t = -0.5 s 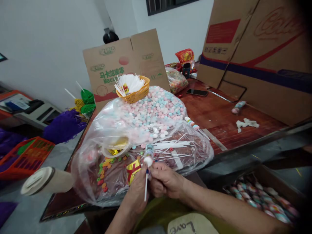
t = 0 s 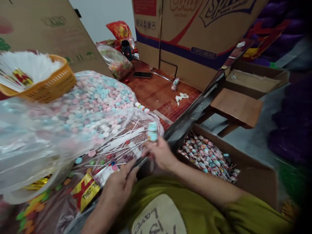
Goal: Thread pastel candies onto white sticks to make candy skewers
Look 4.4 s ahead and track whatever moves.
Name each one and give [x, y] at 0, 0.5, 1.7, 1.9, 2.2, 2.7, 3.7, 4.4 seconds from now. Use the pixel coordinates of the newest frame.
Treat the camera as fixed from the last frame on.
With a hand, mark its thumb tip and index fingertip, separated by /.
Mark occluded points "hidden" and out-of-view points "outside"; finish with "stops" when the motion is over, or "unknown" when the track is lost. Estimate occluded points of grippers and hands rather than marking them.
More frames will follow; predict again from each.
gold and red printed wrapper: [86, 189] [86, 189] [86, 189] [86, 189] [86, 189] [86, 189] [67, 203] outside
left hand: [132, 173]/[132, 166] [70, 193]/[68, 189] [101, 160]/[101, 166] [96, 161]/[101, 162] [83, 163]/[89, 163] [94, 158]/[95, 153] [43, 195]/[51, 188] outside
right hand: [149, 142]/[148, 140] [127, 160]/[127, 158] [106, 153]/[110, 154] [105, 155]/[114, 158] [105, 154]/[105, 140] [107, 146]/[112, 150] [95, 187]/[98, 185] [2, 233]/[17, 222]

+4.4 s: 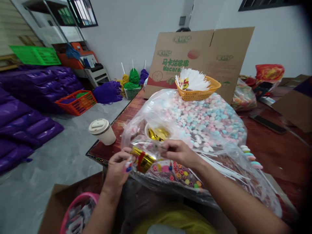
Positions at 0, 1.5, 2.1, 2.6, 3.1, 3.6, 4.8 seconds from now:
pastel candy skewer: [251, 157] [251, 157] [251, 157] [251, 156] [271, 167] [243, 184] [237, 194]
gold and red printed wrapper: [143, 160] [156, 133] stops
clear wrapper with pink cartoon print: [165, 169] [189, 173] [184, 176] [186, 164] [186, 161] [187, 166] [185, 175]
left hand: [136, 159]/[134, 161] [219, 187]/[216, 190] [220, 189]/[217, 183] [210, 167]/[210, 169] [208, 164]/[209, 166] [213, 170]/[204, 177] [210, 176]/[198, 181]
right hand: [162, 151]/[164, 152] [245, 188]/[241, 190] [227, 182]/[226, 189] [264, 167]/[261, 172] [302, 187]/[291, 179] outside/[293, 205] [305, 233]/[287, 218]

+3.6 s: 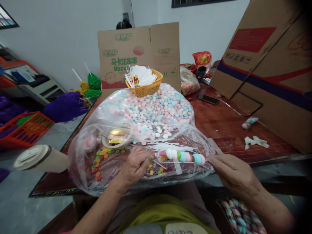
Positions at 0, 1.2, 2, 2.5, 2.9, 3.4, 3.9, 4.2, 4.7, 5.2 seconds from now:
pastel candy skewer: [185, 157] [183, 167] [183, 172] [169, 173] [163, 171] [156, 177] [152, 172] [152, 171] [155, 175] [146, 170]
clear wrapper with pink cartoon print: [161, 156] [163, 165] [169, 169] [165, 173] [166, 171] [160, 175] [157, 173] [157, 171] [159, 174] [147, 168]
left hand: [152, 158]/[151, 166] [156, 163]/[150, 171] [158, 165]/[157, 171] [172, 190]/[167, 177] [164, 191]/[165, 167] [162, 195]/[160, 180] [158, 178]/[146, 171] [161, 180]/[152, 169] [154, 178]/[157, 178] [149, 168]/[149, 178]
right hand: [220, 165]/[206, 160] [216, 176]/[205, 172] [212, 178]/[201, 174] [193, 174]/[187, 177] [182, 175]/[180, 179] [177, 174]/[178, 178] [179, 175]/[181, 183] [175, 175]/[178, 181] [171, 170]/[174, 175] [160, 167]/[160, 165]

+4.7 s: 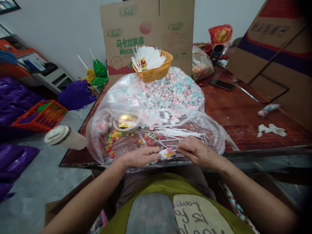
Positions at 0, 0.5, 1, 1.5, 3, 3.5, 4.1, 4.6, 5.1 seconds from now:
pastel candy skewer: [163, 155] [154, 150] hidden hidden [113, 169] [114, 170] [115, 165] [121, 158] [125, 161]
clear wrapper with pink cartoon print: [167, 153] [155, 149] hidden hidden [113, 169] [114, 170] [115, 165] [121, 158] [125, 161]
gold twist tie: hidden hidden hidden hidden hidden hidden [129, 118] [126, 131] [123, 146]
left hand: [163, 155]/[165, 156] [158, 148]/[157, 156] [160, 158]/[161, 165] [141, 169]/[136, 174] [117, 154]/[121, 157] [116, 155]/[120, 157] [117, 150]/[120, 153] [119, 142]/[121, 145] [127, 145]/[131, 146]
right hand: [179, 150]/[181, 155] [168, 147]/[168, 147] [161, 152]/[162, 157] [145, 164]/[146, 166] unknown

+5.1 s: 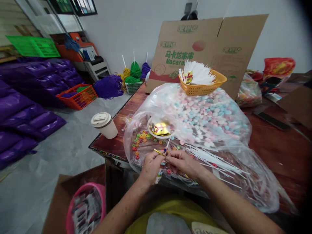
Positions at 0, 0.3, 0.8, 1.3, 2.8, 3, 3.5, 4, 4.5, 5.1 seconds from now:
pastel candy skewer: [160, 170] [166, 169] [168, 178] [165, 178] [167, 181] [170, 183] [176, 188] [176, 190] [178, 189] [179, 198]
clear wrapper with pink cartoon print: [160, 170] [166, 169] [168, 178] [165, 178] [167, 181] [170, 183] [176, 188] [176, 190] [178, 189] [179, 198]
gold twist tie: [160, 153] [167, 160] [171, 159] [170, 157] hidden hidden [183, 168] [182, 171] [182, 173] [185, 187]
left hand: [166, 155]/[168, 156] [171, 162]/[176, 161] [175, 165]/[178, 158] [170, 159]/[171, 162] [172, 164]/[169, 165] [175, 166]/[172, 167] [181, 171]/[179, 171] [184, 172]/[181, 171] [185, 173]/[182, 172] [186, 188]/[182, 186]
right hand: [165, 158]/[170, 165] [172, 165]/[176, 172] [174, 161]/[173, 169] [175, 159]/[175, 166] [196, 166]/[195, 169] [196, 167]/[196, 172] [184, 172]/[178, 159] [187, 176]/[183, 176] [183, 174]/[189, 184] [185, 189]/[186, 195]

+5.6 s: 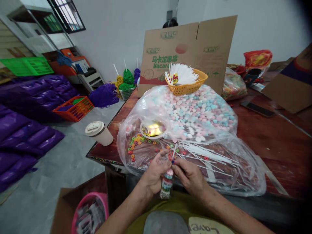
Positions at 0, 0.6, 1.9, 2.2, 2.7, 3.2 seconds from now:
pastel candy skewer: [168, 182] [175, 173] hidden outside hidden hidden
clear wrapper with pink cartoon print: [168, 182] [175, 173] hidden outside hidden hidden
left hand: [172, 163]/[168, 152] [139, 144]/[166, 156] unknown
right hand: [173, 167]/[174, 173] [177, 167]/[178, 175] [262, 204]/[253, 195] outside outside outside

